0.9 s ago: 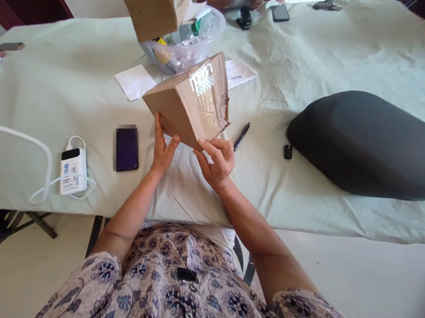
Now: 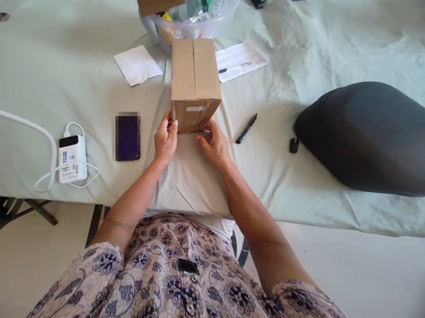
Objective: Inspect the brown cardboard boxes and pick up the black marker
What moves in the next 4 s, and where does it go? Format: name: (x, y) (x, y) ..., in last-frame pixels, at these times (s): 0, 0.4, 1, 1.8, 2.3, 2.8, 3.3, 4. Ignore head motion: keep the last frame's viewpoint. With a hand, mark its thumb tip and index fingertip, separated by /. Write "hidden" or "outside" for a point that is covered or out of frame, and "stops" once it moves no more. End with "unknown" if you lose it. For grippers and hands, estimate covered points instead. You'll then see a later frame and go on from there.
taped brown cardboard box with white patterned label: (195, 84) (201, 91) (197, 91) (184, 89) (185, 88) (186, 89) (185, 88) (191, 88)
black marker: (247, 128) (247, 128) (247, 128) (246, 129) (224, 118) (206, 148) (212, 147) (251, 116)
left hand: (177, 120)/(173, 110) (175, 120)/(177, 114) (183, 123)/(173, 105) (170, 116)/(161, 100) (170, 116)/(160, 100) (170, 118)/(161, 101) (169, 118)/(161, 103) (175, 122)/(165, 110)
right hand: (195, 135)/(203, 116) (206, 129)/(212, 120) (202, 128)/(208, 124) (239, 130)/(243, 123) (224, 125)/(218, 117) (198, 153)/(201, 151) (207, 141)/(209, 147) (248, 120)/(245, 116)

